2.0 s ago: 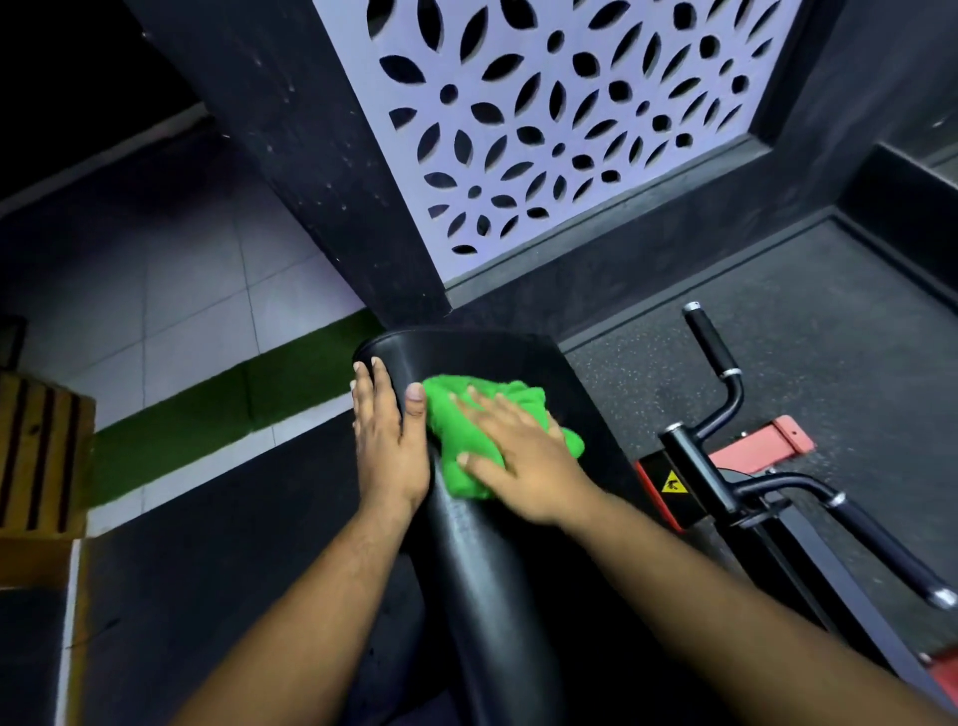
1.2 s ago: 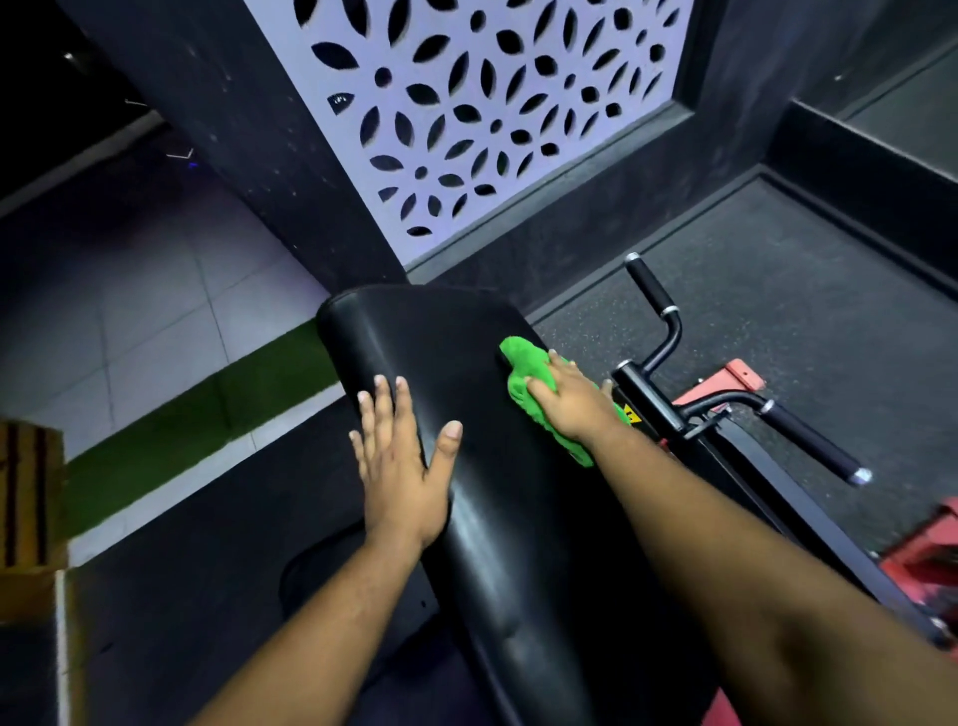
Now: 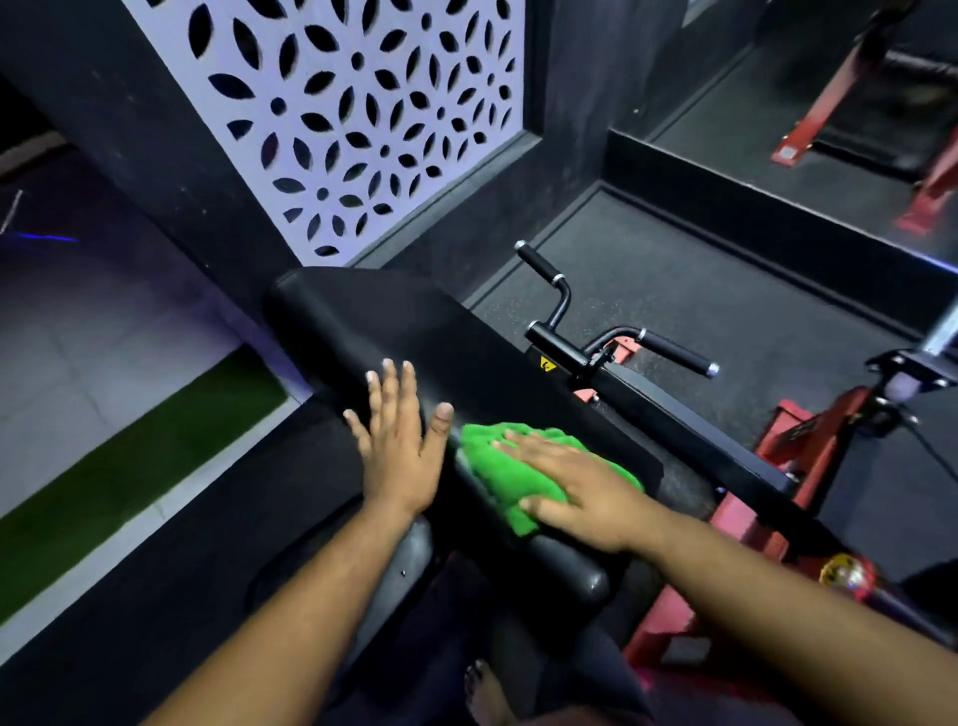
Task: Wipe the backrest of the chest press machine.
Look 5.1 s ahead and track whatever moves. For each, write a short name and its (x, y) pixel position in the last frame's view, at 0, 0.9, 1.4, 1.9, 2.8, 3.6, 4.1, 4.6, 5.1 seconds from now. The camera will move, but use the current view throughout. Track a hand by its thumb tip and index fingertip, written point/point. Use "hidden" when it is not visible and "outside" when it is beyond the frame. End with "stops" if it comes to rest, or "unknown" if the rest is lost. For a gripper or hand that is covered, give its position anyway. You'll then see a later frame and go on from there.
green and dark grey towel: (516, 472) (513, 408) (538, 390) (562, 475) (434, 404) (407, 399) (298, 370) (331, 393) (316, 376)
left hand: (445, 405)/(404, 362) (516, 446)/(498, 397) (512, 450)/(499, 396) (457, 478)/(457, 385) (341, 369)/(393, 312) (311, 358)/(394, 316) (258, 339)/(333, 337) (275, 335)/(337, 335) (264, 338)/(336, 340)
right hand: (522, 504)/(499, 444) (498, 394)/(500, 363) (524, 378)/(531, 362) (559, 488)/(569, 462) (369, 398)/(432, 361) (356, 364)/(426, 360) (284, 337)/(301, 381) (309, 379)/(339, 418) (310, 357)/(340, 406)

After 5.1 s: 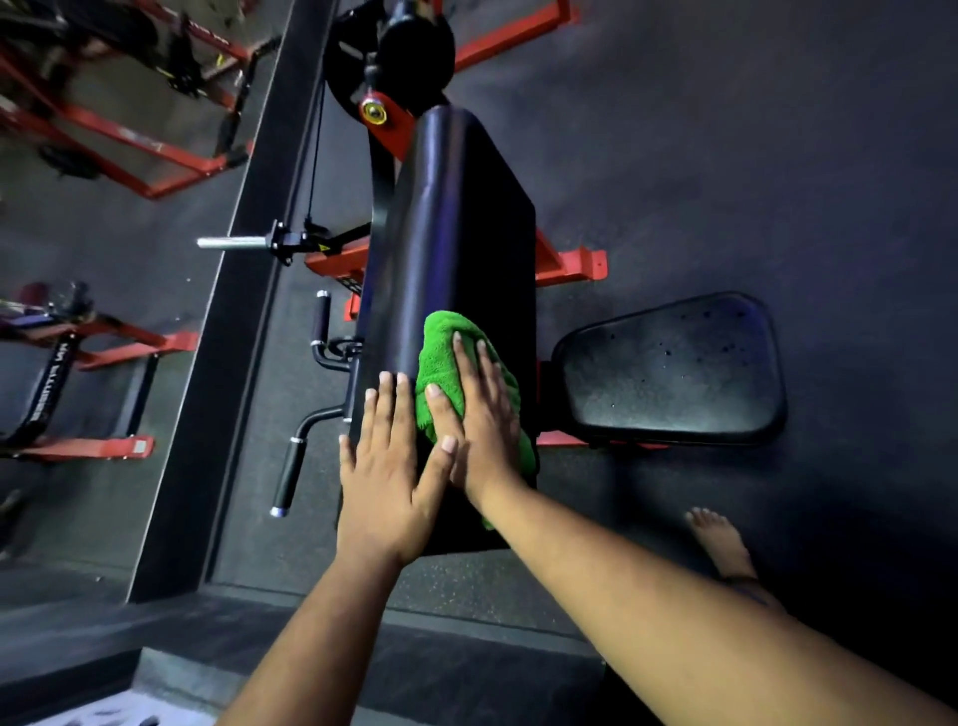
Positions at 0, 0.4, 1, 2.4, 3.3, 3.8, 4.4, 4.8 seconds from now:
green and dark grey towel: (457, 382) (461, 208) (527, 231) (476, 187) (501, 190) (508, 242) (471, 237) (436, 287)
left hand: (444, 437)/(401, 374) (468, 277)/(425, 238) (483, 224)/(442, 189) (488, 263)/(442, 227) (491, 256)/(443, 221) (478, 258)/(432, 221) (446, 403)/(399, 352) (431, 387)/(387, 343)
right hand: (436, 386)/(464, 332) (438, 206)/(463, 169) (521, 206)/(530, 235) (465, 191)/(486, 181) (492, 160)/(504, 159) (503, 212)/(514, 216) (464, 218)/(488, 210) (400, 305)/(402, 271)

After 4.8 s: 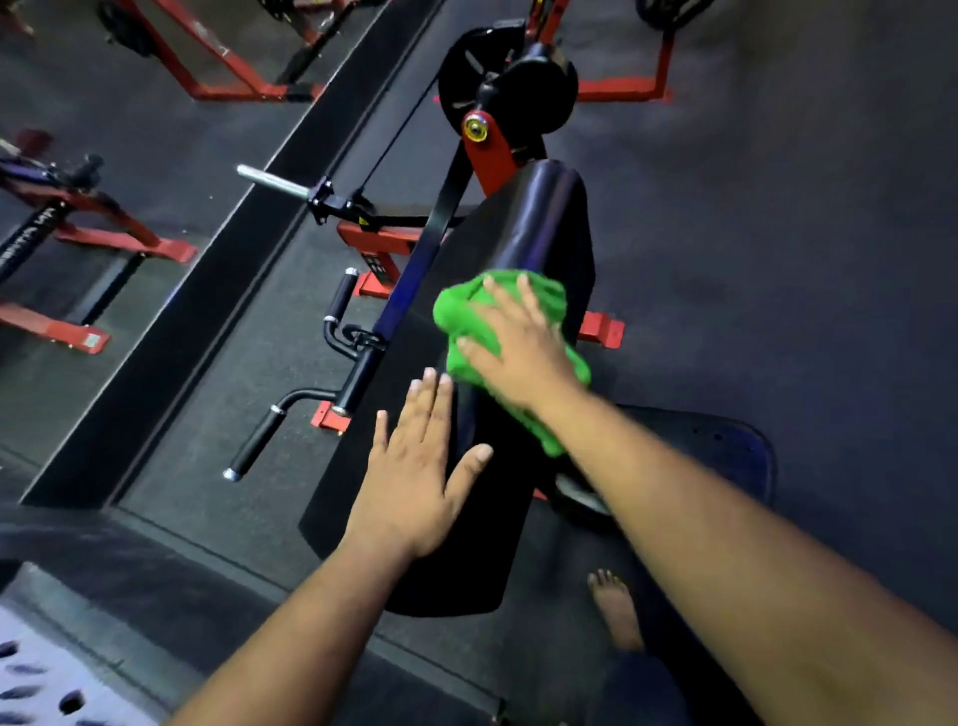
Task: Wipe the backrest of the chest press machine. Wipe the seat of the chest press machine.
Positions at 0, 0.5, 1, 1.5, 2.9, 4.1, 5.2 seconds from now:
green and dark grey towel: (501, 329) (532, 230) (431, 465) outside outside outside (765, 435)
left hand: (482, 444)/(442, 373) (484, 446)/(431, 374) (365, 618)/(311, 547) outside/(449, 722) (901, 637)/(800, 625) outside (753, 503)/(755, 507)
right hand: (463, 336)/(471, 299) (472, 250)/(482, 231) (366, 526)/(368, 467) outside/(430, 707) outside outside (785, 390)/(740, 377)

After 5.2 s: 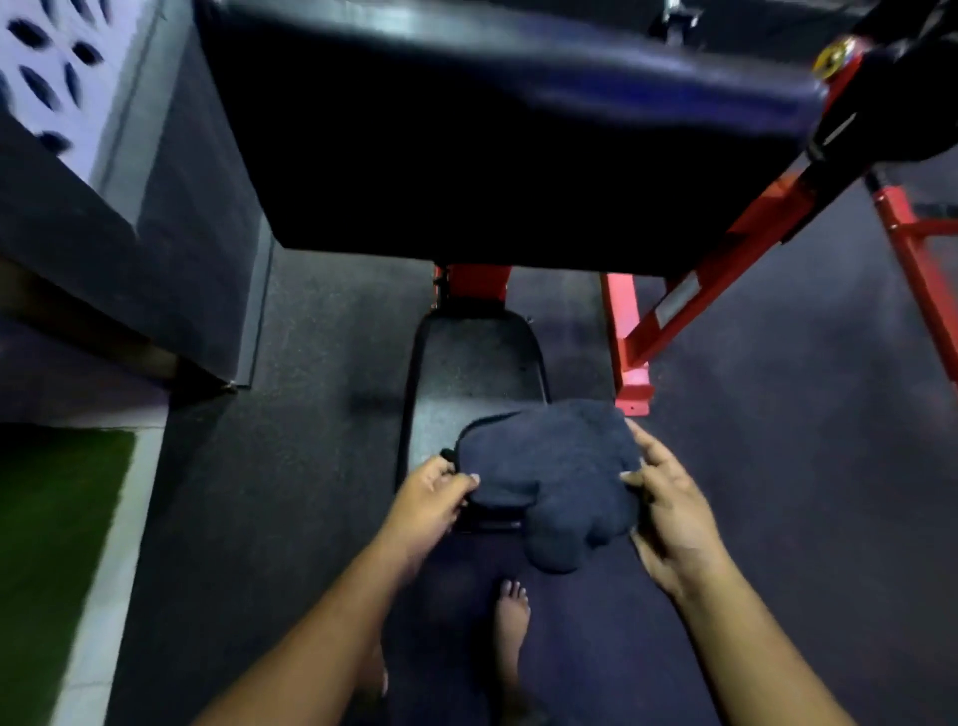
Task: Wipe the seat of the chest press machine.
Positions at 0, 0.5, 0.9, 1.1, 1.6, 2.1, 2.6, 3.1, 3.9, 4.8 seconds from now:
green and dark grey towel: (551, 472) (522, 432) (513, 367) (526, 427) (518, 391) (479, 336) (485, 347) (491, 361) (472, 466) (516, 381)
left hand: (470, 481)/(466, 482) (456, 435)/(436, 393) (460, 445)/(439, 394) (461, 448)/(440, 396) (459, 446)/(438, 401) (460, 447)/(438, 397) (462, 444)/(433, 395) (455, 443)/(429, 389) (381, 441)/(364, 403) (462, 422)/(437, 378)
right hand: (614, 476)/(612, 427) (488, 446)/(509, 405) (498, 369)/(508, 337) (507, 442)/(514, 406) (498, 402)/(493, 369) (455, 345)/(453, 310) (439, 349)/(435, 317) (448, 345)/(456, 315) (415, 521)/(408, 473) (504, 349)/(519, 322)

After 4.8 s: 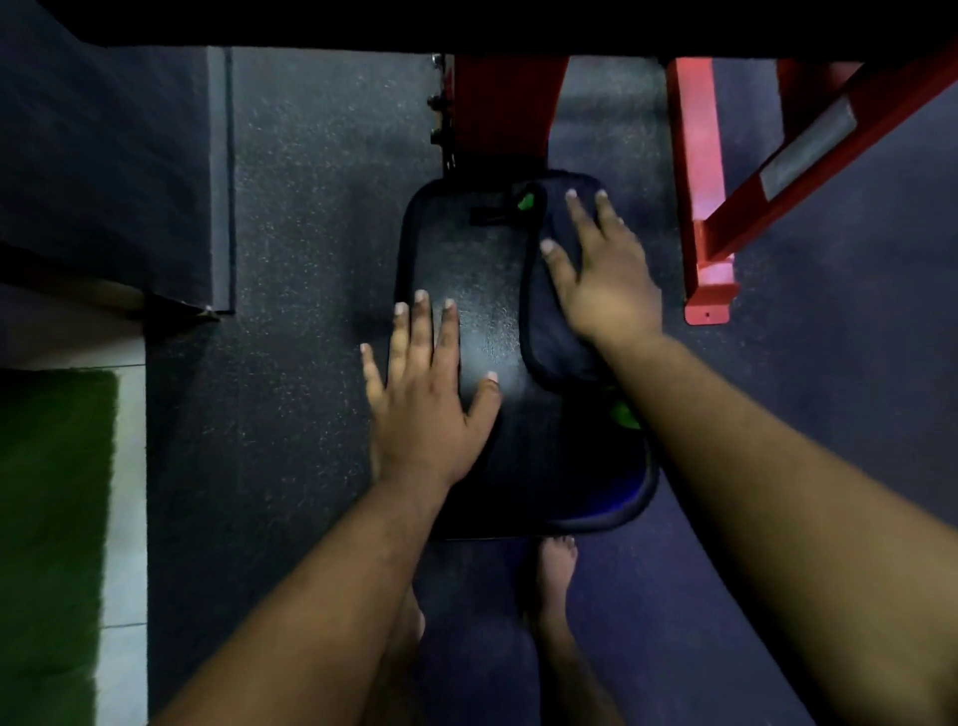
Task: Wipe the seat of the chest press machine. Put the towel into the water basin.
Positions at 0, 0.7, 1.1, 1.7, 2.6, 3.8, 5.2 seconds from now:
green and dark grey towel: (569, 299) (568, 340) (531, 253) (577, 370) (497, 392) (592, 404) (543, 522)
left hand: (485, 374)/(440, 303) (476, 372)/(422, 301) (489, 366)/(420, 301) (483, 370)/(434, 306) (331, 391)/(296, 336) (481, 416)/(436, 339) (359, 557)/(336, 465)
right hand: (549, 248)/(572, 201) (504, 379)/(498, 314) (446, 236)/(456, 189) (531, 355)/(534, 298) (384, 450)/(376, 382) (515, 448)/(521, 381) (497, 601)/(459, 527)

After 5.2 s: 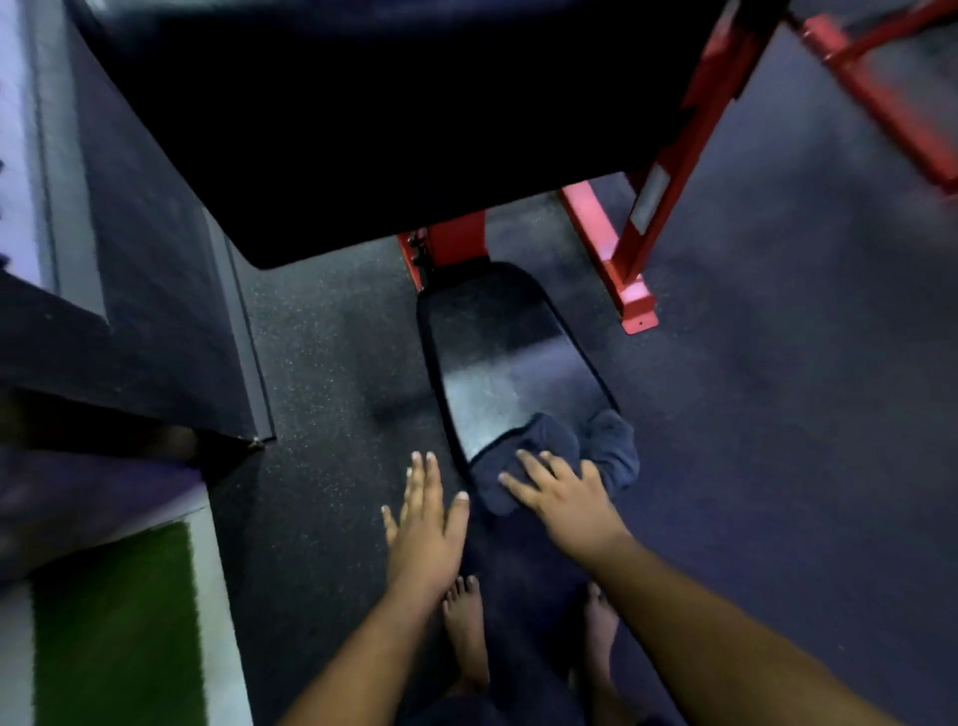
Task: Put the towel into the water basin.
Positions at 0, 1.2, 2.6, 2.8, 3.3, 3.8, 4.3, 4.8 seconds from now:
green and dark grey towel: (554, 452) outside outside outside outside outside outside hidden
right hand: (544, 506)/(507, 477) outside outside outside outside outside unknown

